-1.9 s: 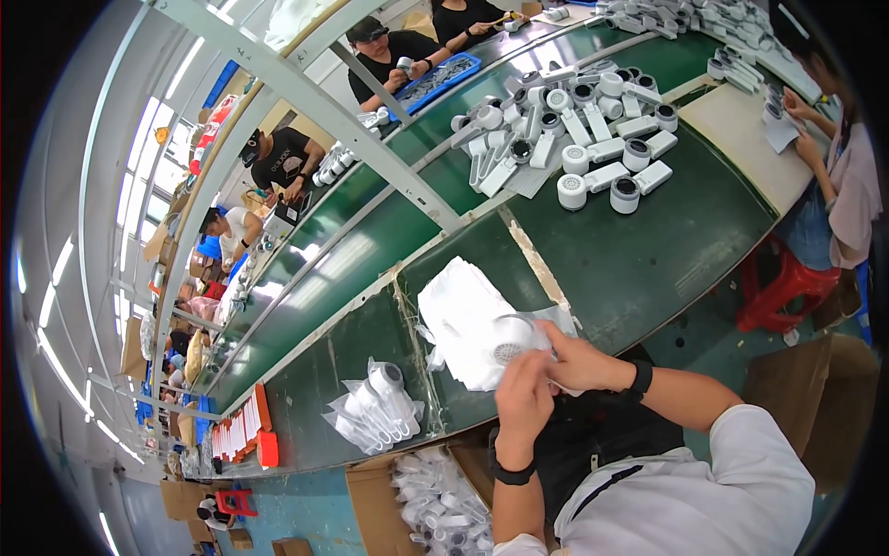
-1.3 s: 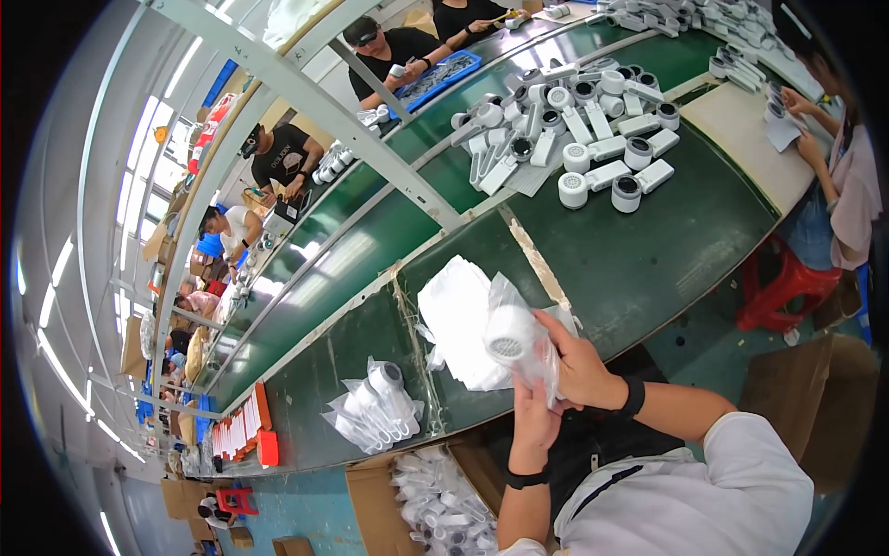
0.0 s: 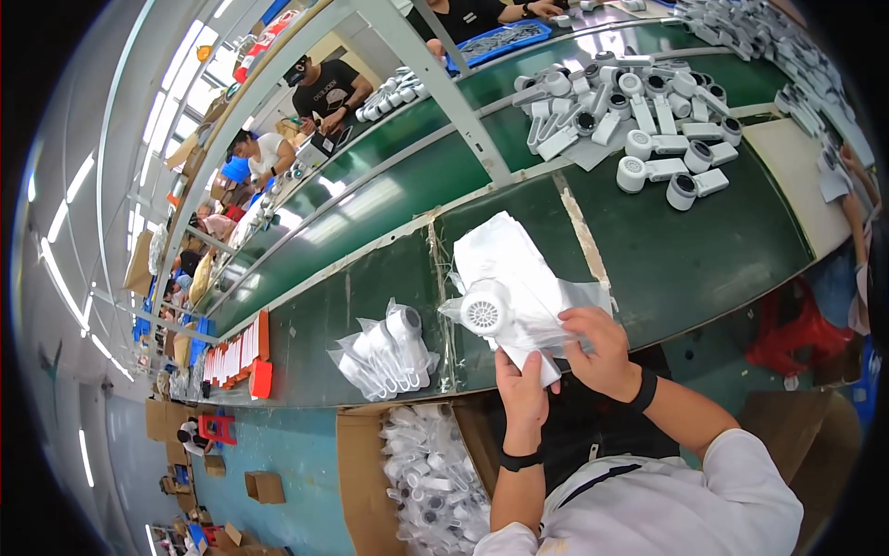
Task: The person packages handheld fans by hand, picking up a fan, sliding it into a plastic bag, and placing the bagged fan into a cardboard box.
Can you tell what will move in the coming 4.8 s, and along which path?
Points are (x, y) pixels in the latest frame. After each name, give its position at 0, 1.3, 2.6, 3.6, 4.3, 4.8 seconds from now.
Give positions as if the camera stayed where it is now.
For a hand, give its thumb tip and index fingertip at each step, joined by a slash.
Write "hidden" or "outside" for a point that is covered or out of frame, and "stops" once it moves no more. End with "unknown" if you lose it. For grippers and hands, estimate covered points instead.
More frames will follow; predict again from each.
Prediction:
white handheld fan: (500, 325) (509, 306) (519, 299) (525, 314) (357, 409) (346, 378)
clear plastic bag: (511, 325) (508, 310) (523, 320) (527, 325) (363, 412) (346, 381)
clear plastic bag: (588, 299) (588, 299) (588, 299) (588, 299) (588, 299) (586, 320)
left hand: (529, 345)/(521, 333) (525, 343)/(487, 328) (524, 345)/(502, 330) (528, 380)/(505, 366) (368, 406)/(358, 403) (351, 373)/(334, 387)
right hand: (573, 335)/(567, 325) (544, 344)/(532, 328) (553, 370)/(550, 352) (535, 356)/(524, 336) (562, 374)/(552, 351) (600, 330)/(598, 326)

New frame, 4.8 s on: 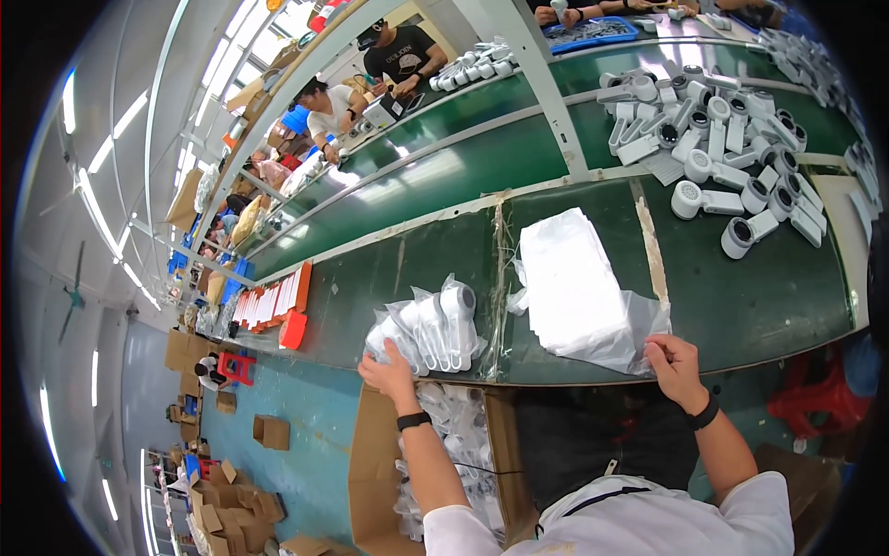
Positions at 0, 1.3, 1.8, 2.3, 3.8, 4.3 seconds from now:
bunch of bagged white fans: (433, 328) (424, 321) (419, 324) (407, 330) (370, 435) (441, 478)
left hand: (391, 340)/(369, 350) (451, 332)/(408, 344) (446, 333)/(411, 345) (446, 326)/(420, 342) (381, 443)/(392, 440) (454, 487)/(445, 508)
right hand: (649, 348)/(648, 343) (651, 350)/(650, 346) (655, 351)/(652, 348) (670, 334)/(664, 333) stops

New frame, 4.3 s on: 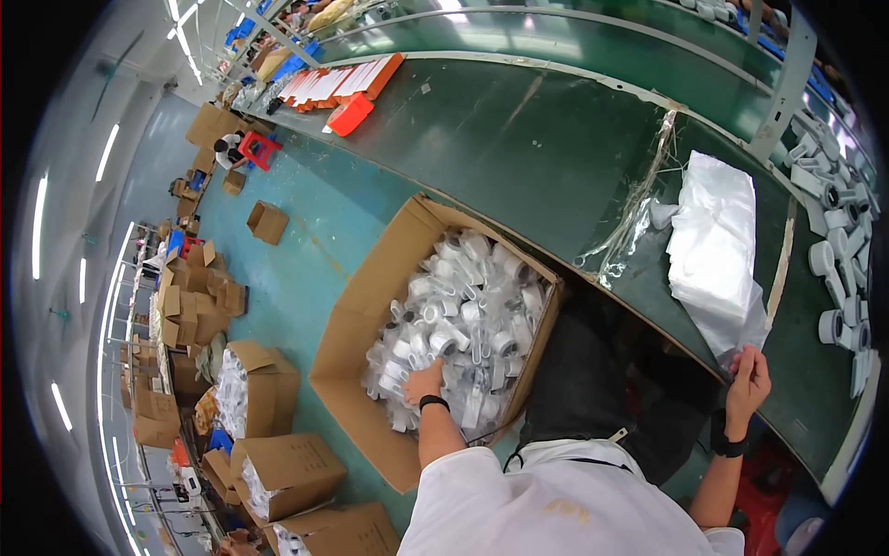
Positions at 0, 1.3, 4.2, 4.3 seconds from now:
bunch of bagged white fans: (436, 347) (421, 344) (490, 309) (490, 310)
left hand: (440, 362)/(417, 379) (432, 355)/(422, 348) (497, 325)/(492, 304) (497, 325)/(491, 304)

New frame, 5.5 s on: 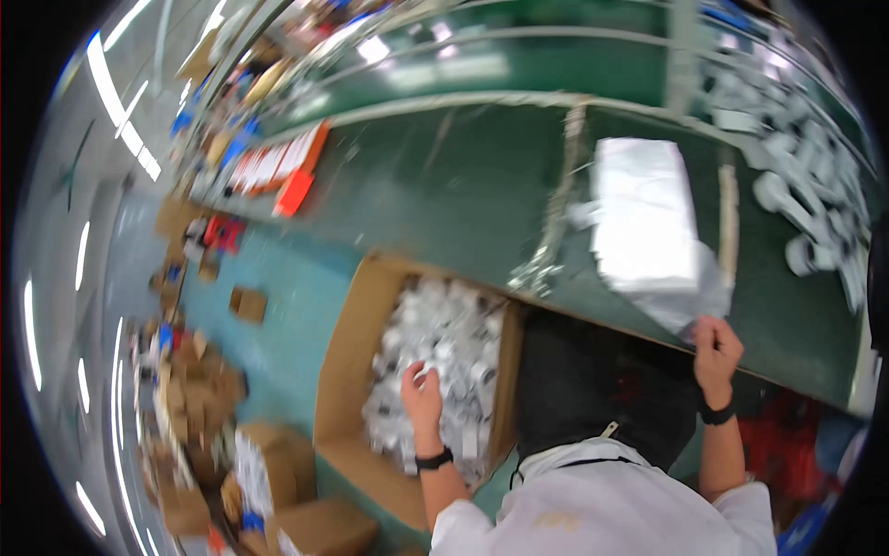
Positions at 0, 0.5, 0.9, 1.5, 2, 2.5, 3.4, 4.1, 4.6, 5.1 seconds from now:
clear plastic bag: (692, 299) (676, 364) (676, 357) (662, 375) (634, 352) (619, 341) (686, 342) (665, 351) (669, 347) (650, 355)
clear plastic bag: hidden hidden hidden hidden hidden hidden (593, 368) (600, 404) (629, 416) (630, 410)
left hand: (431, 374)/(420, 367) (638, 368)/(639, 325) (649, 367)/(647, 352) (649, 357)/(649, 353) (621, 331)/(630, 318) (568, 304)/(588, 303) (583, 322)/(580, 292) (628, 351)/(634, 348) (647, 346)/(649, 333) (642, 346)/(639, 334)
right hand: (708, 320)/(702, 321) (699, 333)/(707, 321) (690, 330)/(696, 323) (690, 331)/(697, 324) (691, 344)/(701, 310) (656, 353)/(649, 346) (702, 343)/(697, 331) (722, 319)/(715, 312) (663, 365)/(675, 344) (669, 350)/(668, 340)

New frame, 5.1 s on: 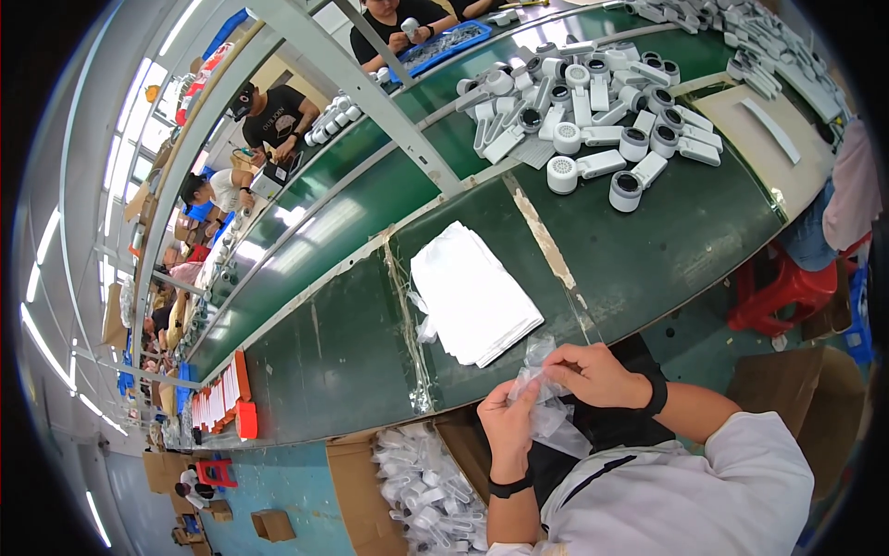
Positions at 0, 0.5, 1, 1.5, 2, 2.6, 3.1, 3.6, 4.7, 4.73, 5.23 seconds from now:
clear plastic bag: (542, 386) (535, 388) (551, 390) (540, 388) (505, 381) (494, 395) (505, 394) (534, 334) (457, 375) (455, 376) (395, 373)
white handheld fan: (635, 182) (635, 182) (635, 182) (631, 187) (599, 335) (539, 380) (520, 369) (530, 321) (445, 359) (443, 360) (391, 368)
clear plastic bag: (561, 432) (547, 447) (552, 432) (540, 435) (525, 417) (520, 436) (518, 419) (574, 428) (531, 431) (530, 431) (456, 429)
left hand: (533, 384)/(527, 377) (511, 383)/(511, 377) (495, 380)/(495, 378) (496, 384)/(488, 374) (487, 374)/(487, 359) (496, 386)/(499, 363) (491, 378)/(492, 366) (566, 395)/(568, 380) (443, 387)/(468, 371) (437, 388)/(460, 372) (401, 388)/(398, 391)
right hand: (550, 374)/(546, 367) (551, 337)/(546, 344) (567, 353)/(564, 332) (646, 196)/(630, 176) (612, 351)/(586, 324) (563, 380)/(511, 342) (539, 381)/(517, 335) (533, 340)/(532, 297) (530, 393)/(520, 387) (528, 400)/(518, 394) (529, 384)/(523, 378)

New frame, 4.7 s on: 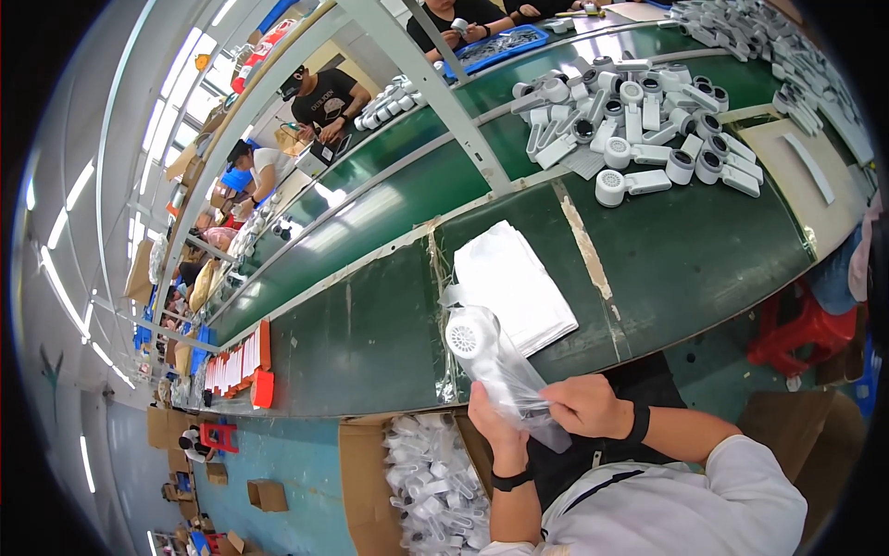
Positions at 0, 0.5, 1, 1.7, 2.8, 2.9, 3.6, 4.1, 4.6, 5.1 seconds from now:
clear plastic bag: (497, 364) (430, 359) (418, 343) (411, 336) stops
white handheld fan: (482, 350) (425, 353) (416, 341) (410, 334) stops
clear plastic bag: (550, 432) (476, 423) (469, 422) (458, 416) (512, 398) (527, 383) (561, 412) (564, 393) (542, 392) (537, 399)
white handheld fan: (628, 185) (628, 185) (628, 185) (628, 185) (606, 232) (577, 299) (551, 325) (554, 337) (559, 322) (534, 354)
left hand: (467, 379)/(491, 367) (429, 375)/(425, 378) (441, 377)/(417, 376) (439, 376)/(407, 370) (488, 376)/(475, 365) (506, 371)/(494, 360) (518, 375)/(522, 369) (531, 374)/(522, 367) (498, 375)/(493, 366) (495, 373)/(511, 377)
right hand: (555, 401)/(546, 394) (556, 386)/(551, 380) (570, 365)/(568, 362) (571, 367)/(569, 361) (620, 253)/(611, 239) (580, 339)/(574, 314) (549, 364)/(540, 332) (548, 375)/(551, 339) (552, 356)/(555, 329) (547, 369)/(549, 340)

